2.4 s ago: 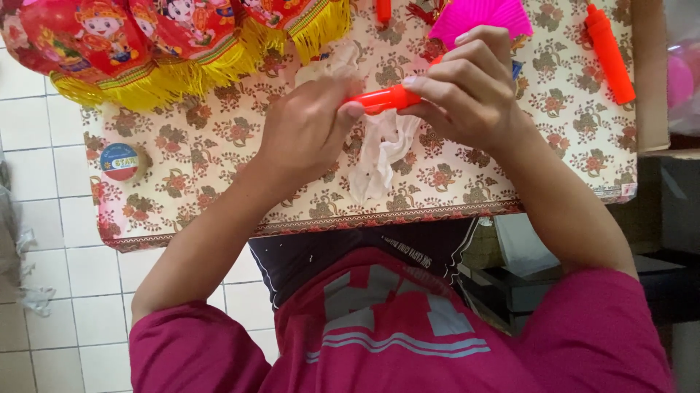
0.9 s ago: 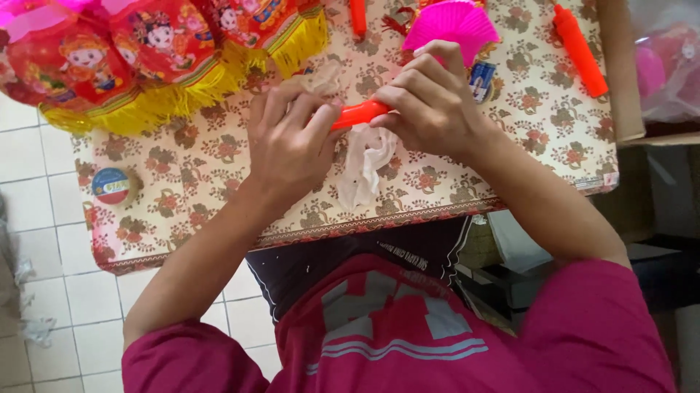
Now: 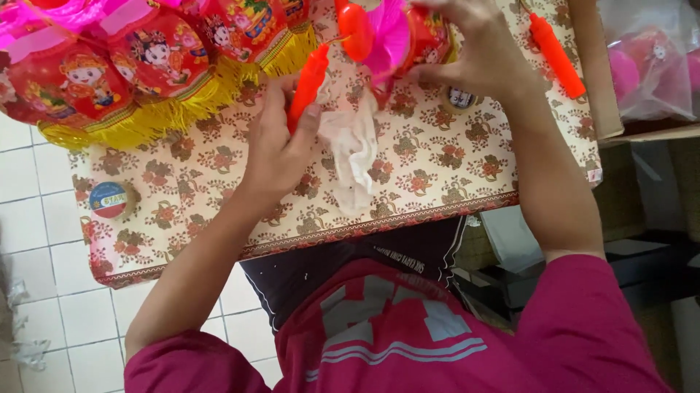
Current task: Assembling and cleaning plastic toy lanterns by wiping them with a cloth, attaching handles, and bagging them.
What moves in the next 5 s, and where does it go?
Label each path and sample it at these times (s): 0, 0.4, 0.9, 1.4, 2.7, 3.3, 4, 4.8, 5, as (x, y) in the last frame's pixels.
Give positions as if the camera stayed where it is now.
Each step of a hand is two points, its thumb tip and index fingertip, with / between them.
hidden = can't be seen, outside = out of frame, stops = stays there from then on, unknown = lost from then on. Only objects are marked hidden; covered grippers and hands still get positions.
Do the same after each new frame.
orange plastic lantern handle: (310, 85) (305, 106) (258, 90) (266, 89) (294, 96) (300, 110) (299, 111) (290, 102) (298, 117)
red toy lantern with pink roof: (410, 42) (382, 69) (316, 101) (317, 97) (348, 90) (354, 101) (351, 98) (348, 114) (349, 114)
white wiping cloth: (352, 151) (352, 151) (352, 151) (380, 80) (370, 120) (389, 97) (383, 88) (395, 76) (388, 90)
left hand: (313, 104)/(309, 87) (342, 122)/(323, 73) (282, 153)/(281, 63) (282, 144)/(294, 61) (366, 144)/(295, 68) (370, 156)/(302, 91) (334, 134)/(323, 80) (295, 113)/(339, 101) (297, 107)/(335, 121)
right hand: (407, 79)/(413, 8) (429, 54)/(386, 19) (372, 128)/(345, 89) (403, 44)/(417, 63) (398, 118)/(380, 119) (407, 98)/(399, 99) (388, 114)/(402, 106) (395, 92)/(393, 87) (387, 109)/(399, 106)

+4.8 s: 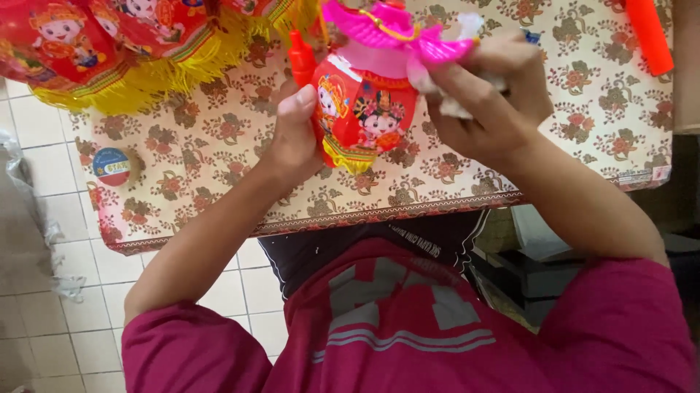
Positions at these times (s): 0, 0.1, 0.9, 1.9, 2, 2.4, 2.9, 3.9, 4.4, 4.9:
orange plastic lantern handle: (304, 74) (312, 92) (316, 86) (332, 89) (321, 90) (326, 100) (320, 104) (333, 100) (331, 97) (323, 112)
red toy lantern with pink roof: (372, 93) (373, 92) (377, 81) (382, 84) (371, 67) (372, 69) (367, 73) (376, 85) (383, 74) (377, 83)
white wiping cloth: (446, 79) (433, 95) (424, 95) (433, 98) (405, 100) (420, 100) (393, 142) (400, 88) (415, 95) (421, 87)
left hand: (308, 89)/(363, 74) (311, 82)/(356, 97) (340, 83)/(348, 58) (353, 106)/(363, 70) (344, 89)/(351, 70) (338, 95)/(358, 66) (321, 79)/(350, 53) (352, 106)/(370, 68) (357, 99)/(357, 68) (324, 92)/(361, 53)
right hand: (432, 68)/(432, 63) (420, 88)/(436, 90) (420, 80)/(419, 70) (410, 84)/(414, 72) (387, 97)/(402, 86) (408, 92)/(411, 89) (378, 138)/(379, 137) (410, 137)/(426, 97) (413, 78)/(421, 73) (435, 85)/(433, 68)

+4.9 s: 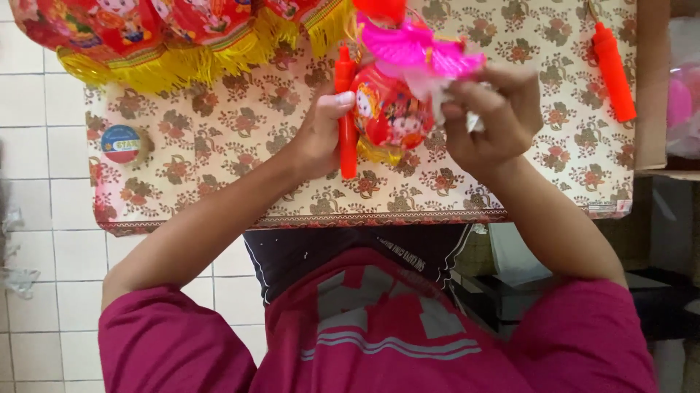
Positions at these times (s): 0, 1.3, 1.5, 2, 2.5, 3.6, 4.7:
orange plastic lantern handle: (346, 112) (339, 110) (350, 107) (346, 103) (346, 105) (330, 101) (344, 107)
red toy lantern with pink roof: (398, 93) (394, 91) (399, 92) (392, 102) (392, 90) (381, 84) (397, 84)
white wiping cloth: (443, 96) (447, 86) (439, 99) (433, 103) (450, 88) (402, 130) (417, 101)
left hand: (353, 93)/(384, 66) (361, 110)/(378, 75) (362, 98)/(375, 69) (358, 117)/(382, 84) (354, 113)/(362, 48) (351, 96)/(362, 70) (378, 110)/(368, 102)
right hand: (452, 98)/(452, 84) (456, 91)/(465, 80) (444, 114)/(456, 105) (424, 110)/(442, 98) (447, 96)/(460, 84) (404, 129)/(415, 131) (411, 106)/(423, 99)

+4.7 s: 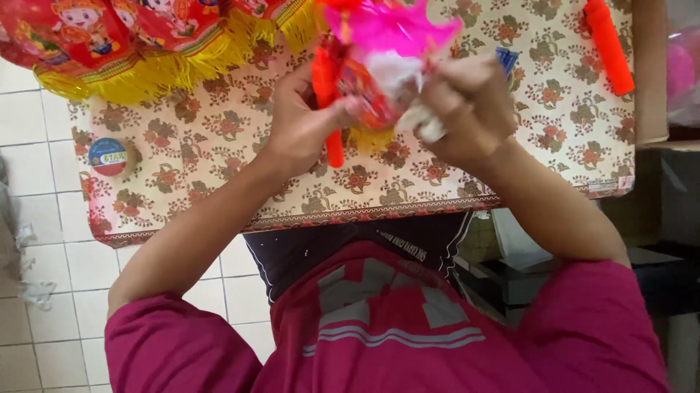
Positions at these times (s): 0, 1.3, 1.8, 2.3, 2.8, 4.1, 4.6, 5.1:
orange plastic lantern handle: (328, 100) (314, 113) (339, 108) (333, 120) (333, 138) (317, 129) (324, 124) (324, 141)
red toy lantern with pink roof: (381, 71) (356, 82) (379, 94) (368, 98) (367, 95) (350, 89) (351, 83) (350, 91)
white wiping cloth: (402, 87) (387, 135) (421, 91) (415, 112) (441, 77) (416, 94) (413, 85) (412, 83)
left hand: (362, 100)/(353, 93) (318, 97)/(334, 47) (340, 83)/(357, 47) (352, 109)/(352, 69) (333, 115)/(351, 63) (325, 91)/(335, 61) (318, 80)/(337, 51) (317, 96)/(344, 62)
right hand: (397, 93)/(409, 85) (390, 135)/(398, 139) (413, 124)/(437, 103) (423, 101)/(428, 92) (418, 72)/(437, 70) (402, 97)/(409, 80) (403, 110)/(420, 87) (398, 103)/(411, 76)

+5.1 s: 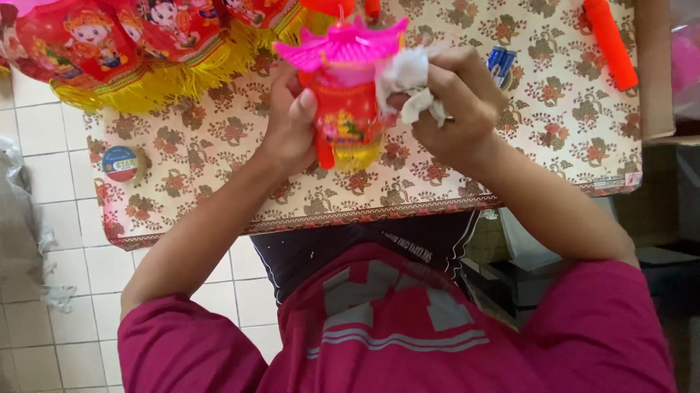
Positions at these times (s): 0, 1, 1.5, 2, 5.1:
orange plastic lantern handle: (322, 142) (335, 140) (300, 69) (317, 91) (367, 71)
red toy lantern with pink roof: (346, 93) (352, 66) (445, 17) (382, 48) (420, 14)
white wiping cloth: (407, 83) (454, 76) stops
left hand: (311, 99)/(341, 65) (335, 113)/(299, 31) (319, 70)/(295, 16) (353, 91)/(310, 22) outside
right hand: (393, 104)/(406, 76) (385, 134)/(390, 35) (450, 45)/outside (385, 113)/(437, 10) unknown

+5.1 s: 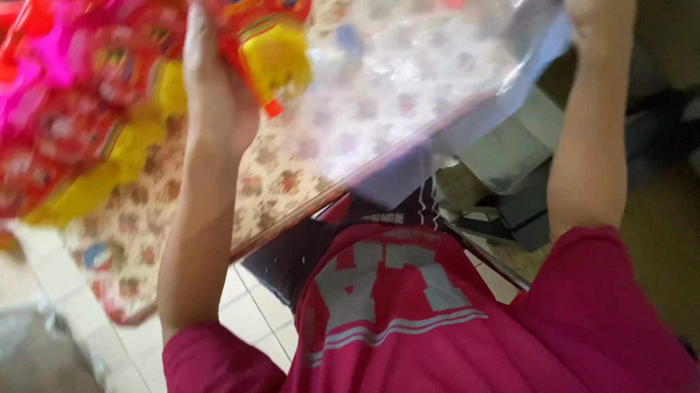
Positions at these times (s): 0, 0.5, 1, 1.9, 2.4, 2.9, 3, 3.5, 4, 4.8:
orange plastic lantern handle: (249, 79) (264, 91) hidden hidden (319, 127) (328, 133) (323, 139) (313, 126) (325, 149) (334, 92)
red toy lantern with pink roof: (260, 24) (280, 60) (262, 79) (266, 87) (339, 173) (334, 181) (313, 190) (358, 125) (350, 120) (384, 128)
clear plastic bag: hidden (461, 78) (461, 63) (477, 73) (485, 90) (468, 89) (462, 92) (434, 92) (434, 87) (419, 121)
left hand: (204, 8)/outside (228, 50)/(238, 37) (201, 63)/(240, 60) (221, 79)/(231, 100) (314, 146)/(359, 105) (324, 137)/(343, 120) (317, 141)/(360, 135) (327, 91)/(337, 79) (331, 95)/(310, 70) (333, 140)/(346, 136)

